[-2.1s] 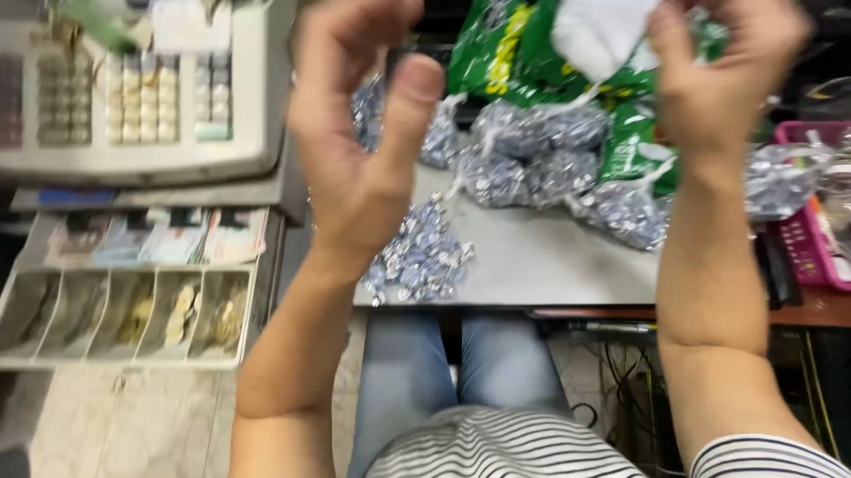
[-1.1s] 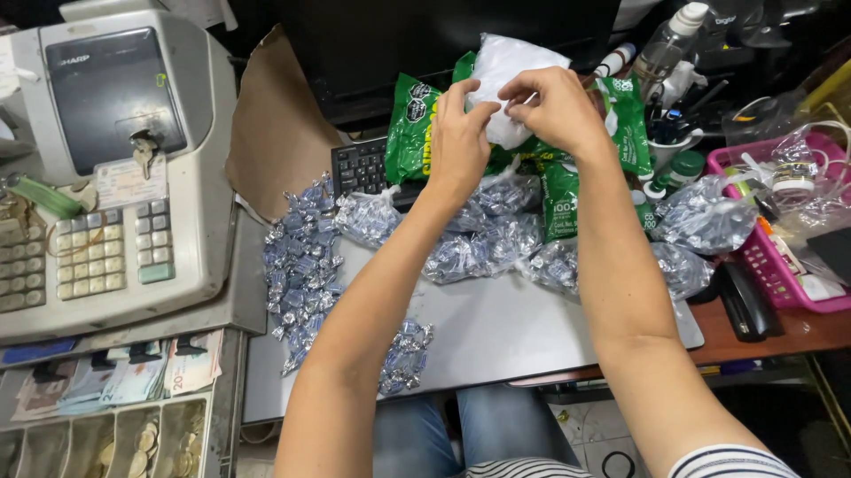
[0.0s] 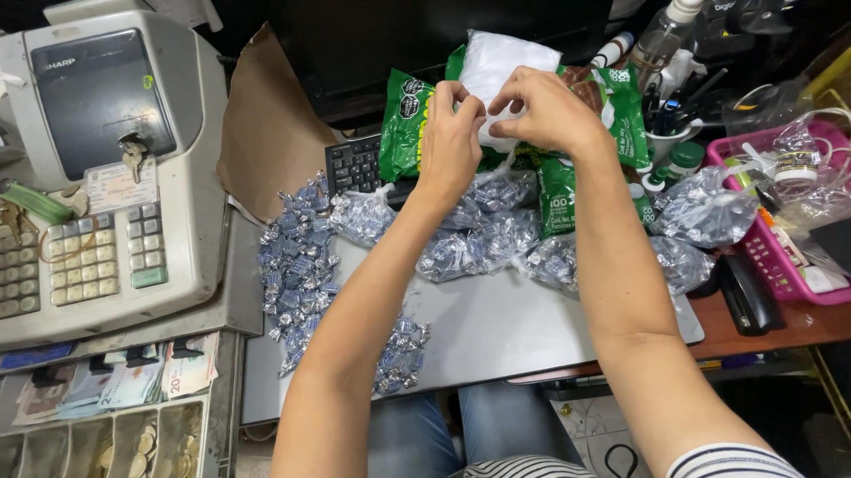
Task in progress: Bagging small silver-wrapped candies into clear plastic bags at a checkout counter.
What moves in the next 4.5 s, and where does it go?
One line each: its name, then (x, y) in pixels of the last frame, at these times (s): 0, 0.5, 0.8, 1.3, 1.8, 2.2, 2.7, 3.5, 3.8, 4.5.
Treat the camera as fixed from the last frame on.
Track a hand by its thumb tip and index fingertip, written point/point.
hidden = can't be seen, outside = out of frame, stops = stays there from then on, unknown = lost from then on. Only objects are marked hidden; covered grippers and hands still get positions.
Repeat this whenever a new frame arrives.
white pack of plastic bags: (505, 77) (506, 74) (510, 76) (501, 67) (523, 75) (521, 103) (513, 142) (513, 142) hidden hidden
clear plastic bag: hidden hidden hidden hidden (520, 67) (592, 110) (448, 227) (381, 397) (393, 403) outside
left hand: (478, 118)/(476, 119) (484, 117)/(479, 111) (485, 117)/(480, 116) (490, 104)/(483, 94) (515, 90)/(516, 80) (495, 132)/(496, 116) (406, 192)/(398, 165) (301, 399)/(277, 382) (305, 415)/(288, 393) outside/(333, 427)
right hand: (495, 130)/(491, 118) (495, 115)/(494, 117) (498, 93)/(495, 94) (520, 51)/(518, 57) (532, 31)/(533, 37) (618, 13)/(620, 24) (397, 164)/(402, 151) (442, 341)/(434, 310) (443, 358)/(441, 309) outside/(393, 386)

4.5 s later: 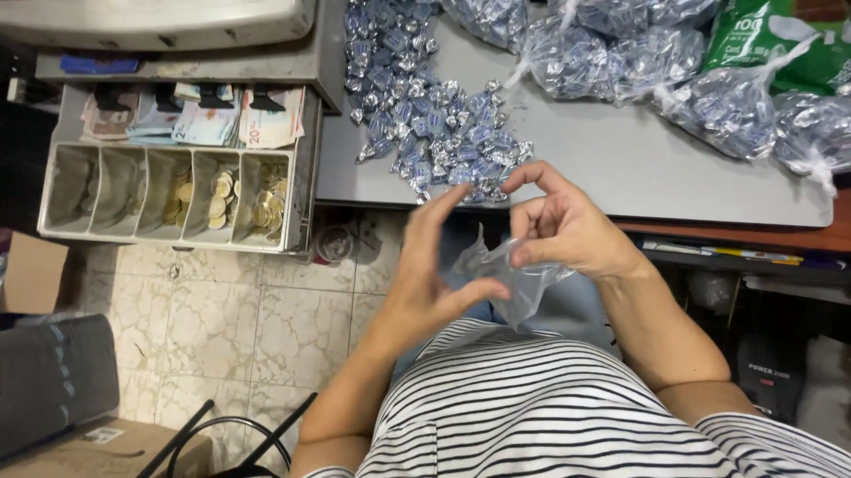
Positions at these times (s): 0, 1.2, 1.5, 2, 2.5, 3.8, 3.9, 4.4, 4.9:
clear plastic bag: (516, 279) (494, 271) (457, 251) (489, 267) (497, 242) (529, 257) (530, 262) (529, 275) (507, 258)
silver-wrapped candy: hidden hidden hidden hidden hidden (559, 226) (548, 233) (523, 236) hidden
left hand: (507, 291)/(460, 193) (503, 246)/(479, 267) (474, 226)/(450, 246) (510, 247)/(479, 262) (458, 236)/(476, 253) (503, 232)/(510, 192) (503, 237)/(515, 192) (512, 255)/(513, 195) (492, 278)/(507, 240)
right hand: (509, 268)/(505, 182) (503, 261)/(506, 212) (528, 212)/(542, 174) (498, 259)/(504, 230) (531, 197)/(532, 158) (566, 208)/(559, 200) (561, 220)/(550, 214) (521, 248)/(509, 222) (488, 194)/(471, 154)

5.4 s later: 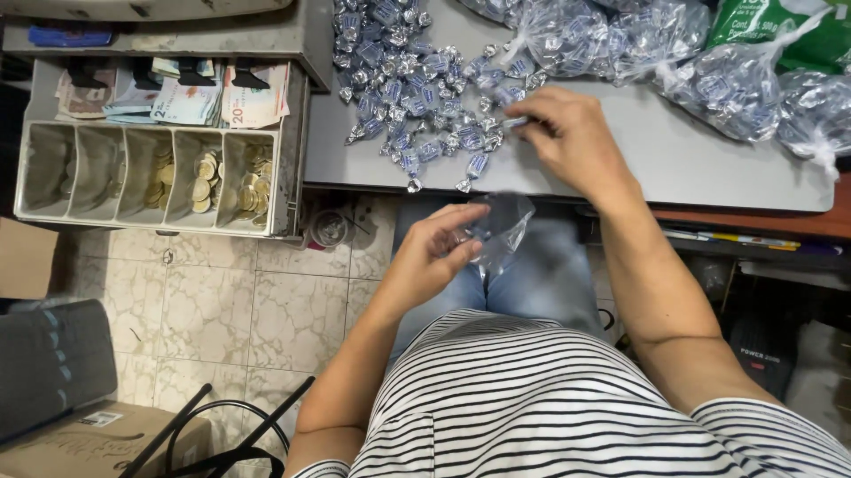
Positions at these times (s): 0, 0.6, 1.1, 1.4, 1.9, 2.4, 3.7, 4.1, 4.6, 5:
clear plastic bag: (497, 234) (483, 236) (471, 225) (469, 219) (466, 222) (465, 225) (485, 216) (473, 215) (467, 217) (476, 221)
silver-wrapped candy: (513, 122) (484, 220) hidden hidden hidden hidden hidden hidden hidden hidden
silver-wrapped candy: hidden (511, 94) (511, 94) (512, 116) hidden hidden hidden hidden hidden hidden
silver-wrapped candy: (476, 165) (476, 165) (476, 165) (476, 165) (476, 165) (491, 151) hidden hidden hidden hidden
silver-wrapped candy: hidden hidden hidden hidden (520, 66) (520, 66) (520, 66) (520, 66) (505, 58) (522, 90)
left hand: (478, 245)/(488, 209) (490, 249)/(487, 188) (474, 237)/(460, 179) (465, 241)/(453, 185) (473, 248)/(456, 189) (463, 251)/(447, 197) (480, 234)/(466, 179) (468, 232)/(449, 175) (462, 238)/(445, 184) (470, 236)/(458, 180)
right hand: (515, 129)/(505, 119) (484, 232)/(493, 228) (475, 205)/(463, 198) (517, 122)/(511, 115) (472, 243)/(471, 235) (484, 169)/(485, 157) (527, 155)/(537, 146) (494, 163)/(493, 149) (508, 79)/(510, 74) (536, 94)/(537, 91)

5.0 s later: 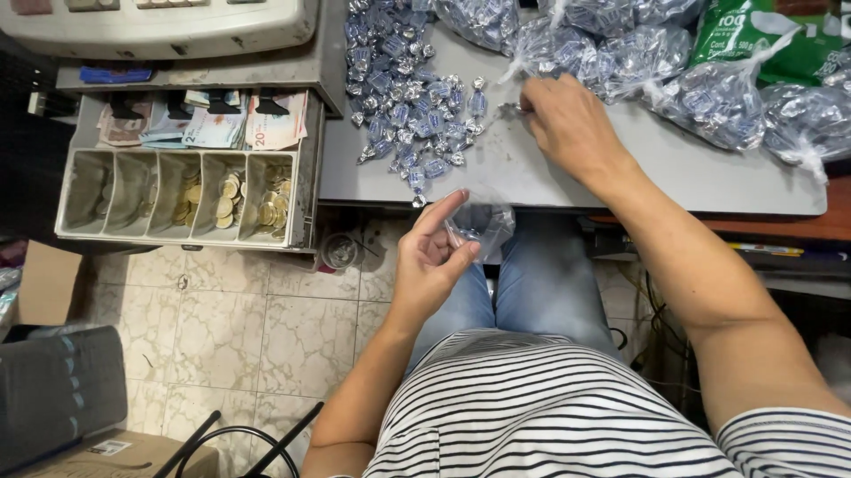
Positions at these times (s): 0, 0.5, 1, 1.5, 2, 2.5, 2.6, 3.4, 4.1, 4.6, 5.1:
clear plastic bag: (481, 230) (481, 229) (477, 227) (484, 225) (485, 228) (480, 228) (479, 229) (465, 229) (447, 239) (462, 229) (464, 227)
silver-wrapped candy: (477, 102) (477, 102) (477, 102) (477, 102) (488, 96) (489, 72) (480, 95) hidden hidden hidden hidden
silver-wrapped candy: (416, 177) (416, 177) (416, 177) (416, 177) (416, 177) (416, 177) (416, 177) (416, 177) (434, 173) (478, 160) hidden
left hand: (476, 244)/(463, 192) (476, 243)/(461, 190) (471, 244)/(457, 195) (477, 240)/(464, 191) (478, 240)/(464, 191) (474, 240)/(461, 191) (474, 242)/(458, 193) (466, 250)/(446, 200) (448, 262)/(428, 214) (461, 249)/(440, 201) (460, 247)/(441, 201)
right hand: (534, 114)/(534, 111) (483, 206)/(479, 191) (479, 119)/(482, 115) (538, 118)/(531, 97) (514, 105)/(491, 72) (507, 86)/(503, 89) (492, 121)/(488, 107) (508, 164)/(510, 154) (444, 185)/(426, 183) (476, 168)/(468, 156) (464, 154)/(439, 122)

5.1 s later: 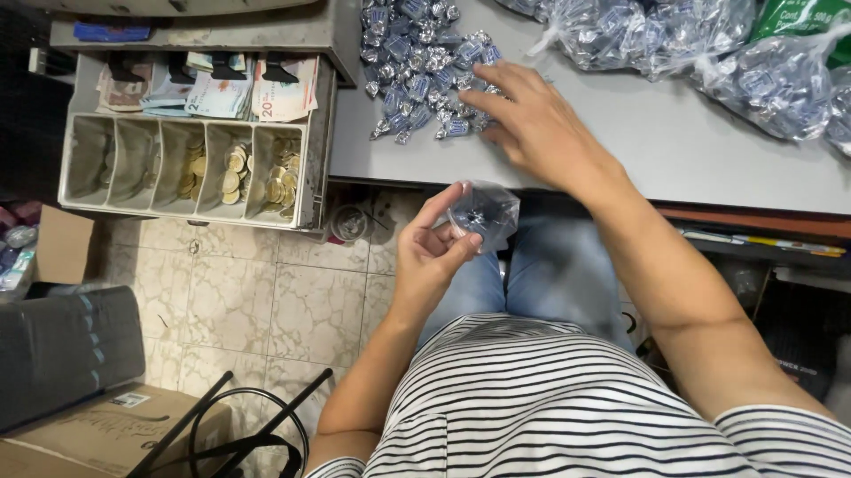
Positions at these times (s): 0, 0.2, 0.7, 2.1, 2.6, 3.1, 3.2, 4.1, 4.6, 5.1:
clear plastic bag: (484, 216) (485, 216) (491, 215) (479, 218) (476, 217) (477, 217) (478, 214) (481, 216) (481, 219) (457, 218)
silver-wrapped candy: hidden (490, 111) (537, 98) hidden hidden hidden hidden hidden hidden hidden
silver-wrapped candy: (456, 127) (456, 127) (456, 127) (468, 143) (499, 119) hidden hidden hidden hidden hidden
silver-wrapped candy: hidden hidden hidden (489, 88) (489, 88) (489, 88) (489, 87) (508, 204) hidden hidden
silver-wrapped candy: hidden hidden hidden (479, 45) (479, 45) (479, 45) (479, 45) (479, 45) (476, 31) (447, 219)
left hand: (478, 237)/(461, 186) (474, 237)/(458, 186) (483, 234)/(470, 182) (478, 237)/(455, 181) (478, 235)/(454, 181) (473, 234)/(448, 179) (472, 235)/(453, 181) (482, 236)/(460, 176) (476, 239)/(455, 179) (459, 235)/(437, 178)
right hand: (487, 136)/(463, 100) (491, 125)/(482, 102) (540, 99)/(544, 81) (493, 151)/(498, 135) (522, 137)/(523, 127) (491, 162)/(473, 137) (491, 118)/(479, 81) (516, 216)/(508, 213) (491, 70)/(471, 52) (470, 226)/(462, 218)

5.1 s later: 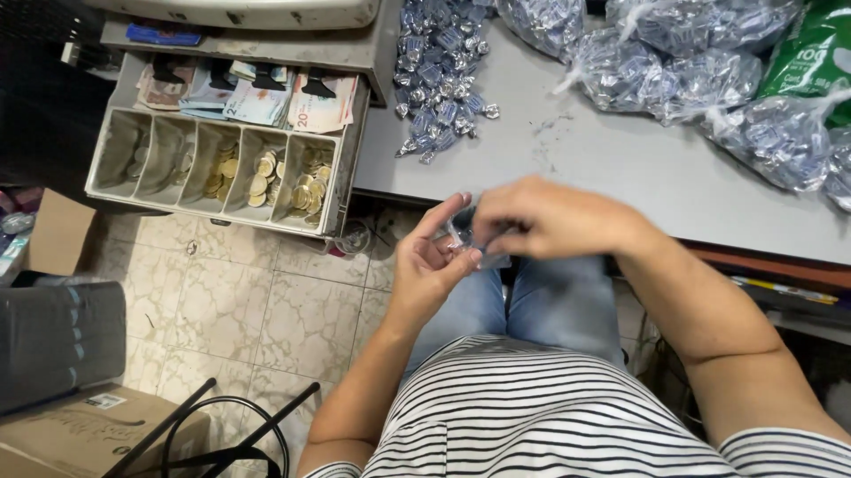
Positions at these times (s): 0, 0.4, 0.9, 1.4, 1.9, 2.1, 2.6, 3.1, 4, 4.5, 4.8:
clear plastic bag: (479, 236) (483, 236) (490, 234) (472, 234) (507, 255) (512, 274) (489, 244) (482, 227) (483, 192) (481, 201) (488, 185)
left hand: (479, 253)/(462, 197) (478, 258)/(460, 202) (484, 252)/(467, 196) (474, 248)/(449, 192) (478, 254)/(471, 215) (486, 260)/(493, 245) (487, 239)/(537, 261) (498, 250)/(527, 273) (528, 215)/(534, 229) (529, 223)/(540, 221) (523, 209)/(532, 210)
right hand: (491, 245)/(484, 237) (439, 130)/(447, 90) (520, 90)/(518, 70) (489, 266)/(476, 241) (517, 269)/(512, 257) (507, 273)/(508, 251) (488, 317)/(515, 319) (587, 264)/(589, 295) (529, 259)/(547, 275) (616, 230)/(596, 250) (553, 235)/(547, 226)

